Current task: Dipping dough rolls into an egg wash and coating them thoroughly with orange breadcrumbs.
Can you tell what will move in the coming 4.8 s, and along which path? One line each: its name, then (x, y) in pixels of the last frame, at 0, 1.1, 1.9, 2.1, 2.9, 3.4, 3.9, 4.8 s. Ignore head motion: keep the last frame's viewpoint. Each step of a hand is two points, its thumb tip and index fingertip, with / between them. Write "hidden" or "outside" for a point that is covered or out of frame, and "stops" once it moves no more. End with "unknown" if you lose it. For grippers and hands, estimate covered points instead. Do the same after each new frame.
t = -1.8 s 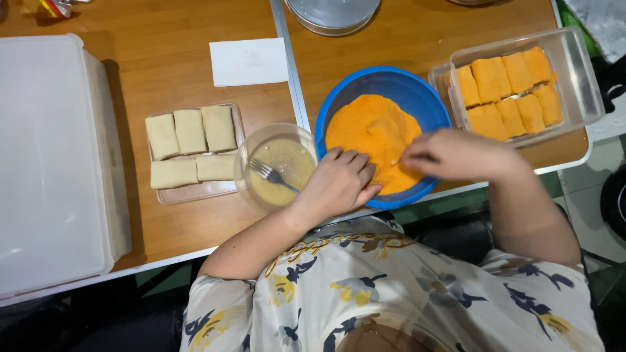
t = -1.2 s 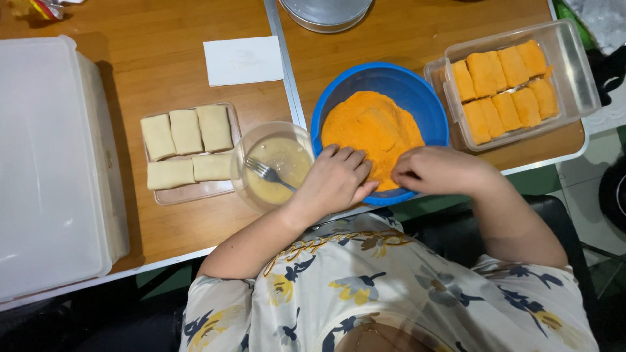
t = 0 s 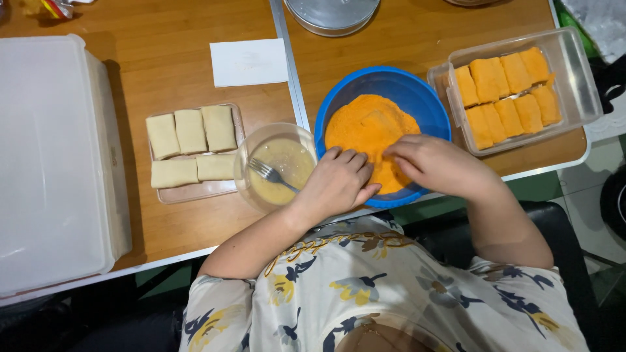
left hand: (377, 188)/(368, 171) (378, 190)/(362, 182) (380, 189)/(365, 177) (380, 190)/(365, 177) (378, 189)/(363, 181) (377, 189)/(361, 180) (374, 186)/(360, 176) (358, 116)/(341, 96)
right hand: (396, 168)/(387, 162) (403, 122)/(388, 99) (376, 153)/(383, 109) (376, 154)/(382, 113) (402, 130)/(404, 96) (364, 100)/(367, 104) (347, 95)/(345, 113) (390, 115)/(385, 95)

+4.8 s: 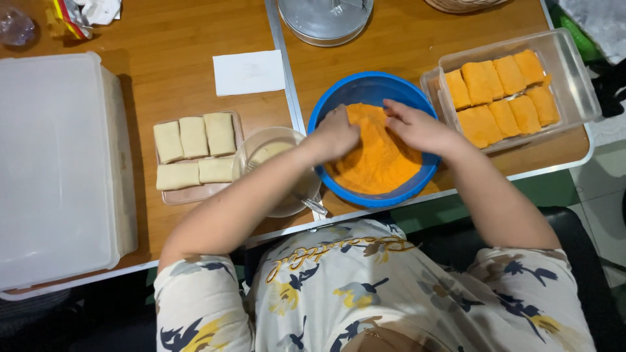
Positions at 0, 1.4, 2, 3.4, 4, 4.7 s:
breadcrumb-coated dough roll: (370, 132) (374, 129) (367, 135) (382, 127) (371, 142) (371, 136)
left hand: (355, 123)/(340, 105) (365, 134)/(365, 104) (361, 176)/(340, 119) (371, 144)/(376, 101) (353, 139)/(372, 113) (355, 146)/(346, 129)
right hand: (388, 122)/(383, 103) (377, 149)/(379, 115) (375, 129)/(376, 116) (379, 142)/(374, 118) (376, 163)/(370, 133) (389, 146)/(382, 122)

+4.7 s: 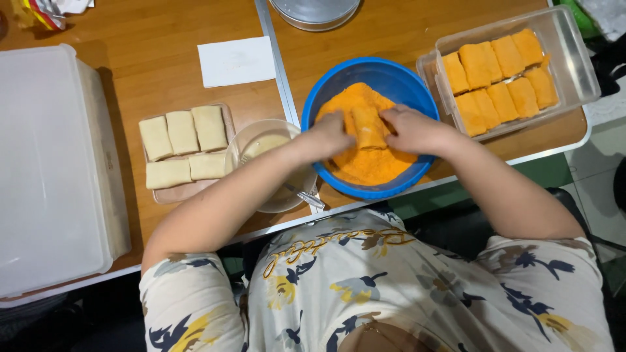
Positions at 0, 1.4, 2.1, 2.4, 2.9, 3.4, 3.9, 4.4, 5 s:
breadcrumb-coated dough roll: (369, 128) (368, 129) (363, 127) (366, 132) (366, 133) (367, 131) (374, 134) (377, 115) (372, 123)
left hand: (352, 139)/(343, 121) (338, 146)/(351, 109) (339, 141)/(349, 103) (340, 142)/(351, 104) (341, 143)/(352, 105) (358, 145)/(352, 108) (370, 119)/(373, 123) (374, 132)/(372, 97) (369, 140)/(368, 97)
right hand: (388, 138)/(380, 113) (374, 155)/(377, 112) (362, 175)/(359, 132) (370, 163)/(368, 121) (363, 148)/(365, 108) (369, 138)/(366, 105) (381, 121)/(372, 118) (377, 130)/(371, 103) (375, 134)/(375, 114)

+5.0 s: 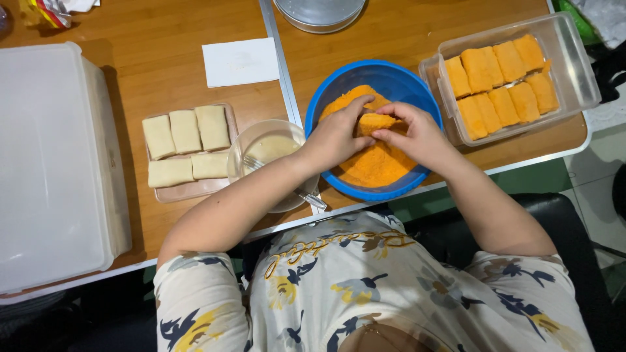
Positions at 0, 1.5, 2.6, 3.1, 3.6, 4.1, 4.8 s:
breadcrumb-coated dough roll: (376, 123) (372, 126) (365, 121) stops
left hand: (372, 140)/(372, 97) (361, 139)/(369, 121) stops
right hand: (378, 134)/(378, 115) (386, 120)/(380, 111) (373, 152)/(370, 114) (371, 154)/(372, 114) (377, 151)/(385, 111) (363, 156)/(366, 117) (376, 151)/(380, 111)

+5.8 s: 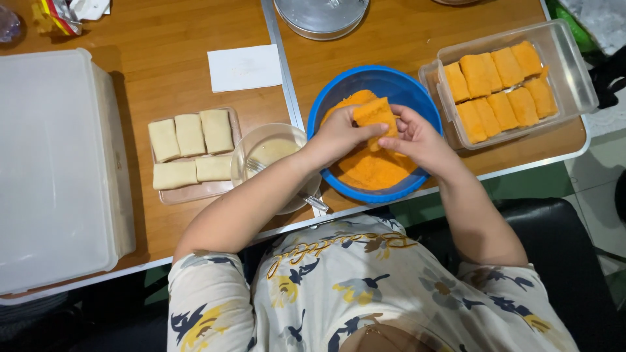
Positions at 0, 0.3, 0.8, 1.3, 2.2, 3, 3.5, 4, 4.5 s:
breadcrumb-coated dough roll: (377, 122) (382, 122) (384, 123) (373, 117) (371, 122) (368, 126) (367, 128) (359, 130) (371, 128)
left hand: (386, 127)/(391, 121) (388, 126)/(389, 120) (378, 133)/(373, 94) (377, 137)/(383, 111) (375, 138)/(378, 120) (373, 142)/(378, 124) (375, 143)/(376, 126) (367, 140)/(373, 127) (377, 144)/(381, 125)
right hand: (385, 142)/(382, 109) (392, 136)/(391, 117) (389, 132)/(385, 111) (390, 137)/(388, 106) (398, 128)/(394, 125) (392, 118)/(375, 111) (383, 145)/(375, 111) (360, 165)/(360, 122) (379, 163)/(388, 116)

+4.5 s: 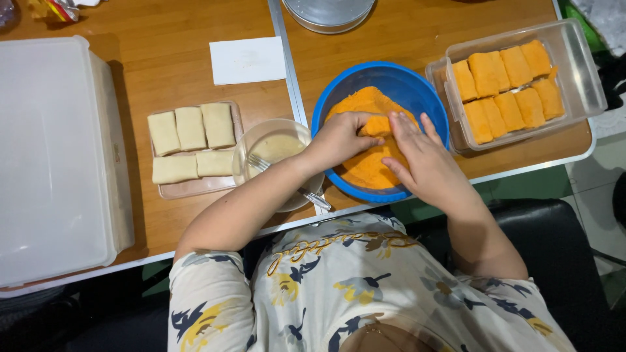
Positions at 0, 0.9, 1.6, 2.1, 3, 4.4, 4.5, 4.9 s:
breadcrumb-coated dough roll: (377, 126) (372, 124) (381, 122) (385, 118) (374, 109) (373, 129) stops
left hand: (383, 142)/(387, 123) (380, 140)/(379, 129) (382, 137)/(390, 120) (372, 142)/(401, 122) (373, 125)/(375, 87) (368, 142)/(378, 108) stops
right hand: (385, 162)/(396, 114) (376, 164)/(383, 117) (406, 113)/(384, 122) (393, 102)/(378, 98) (378, 122)/(380, 85) (384, 144)/(371, 115) (386, 142)/(373, 114) (381, 145)/(376, 122)

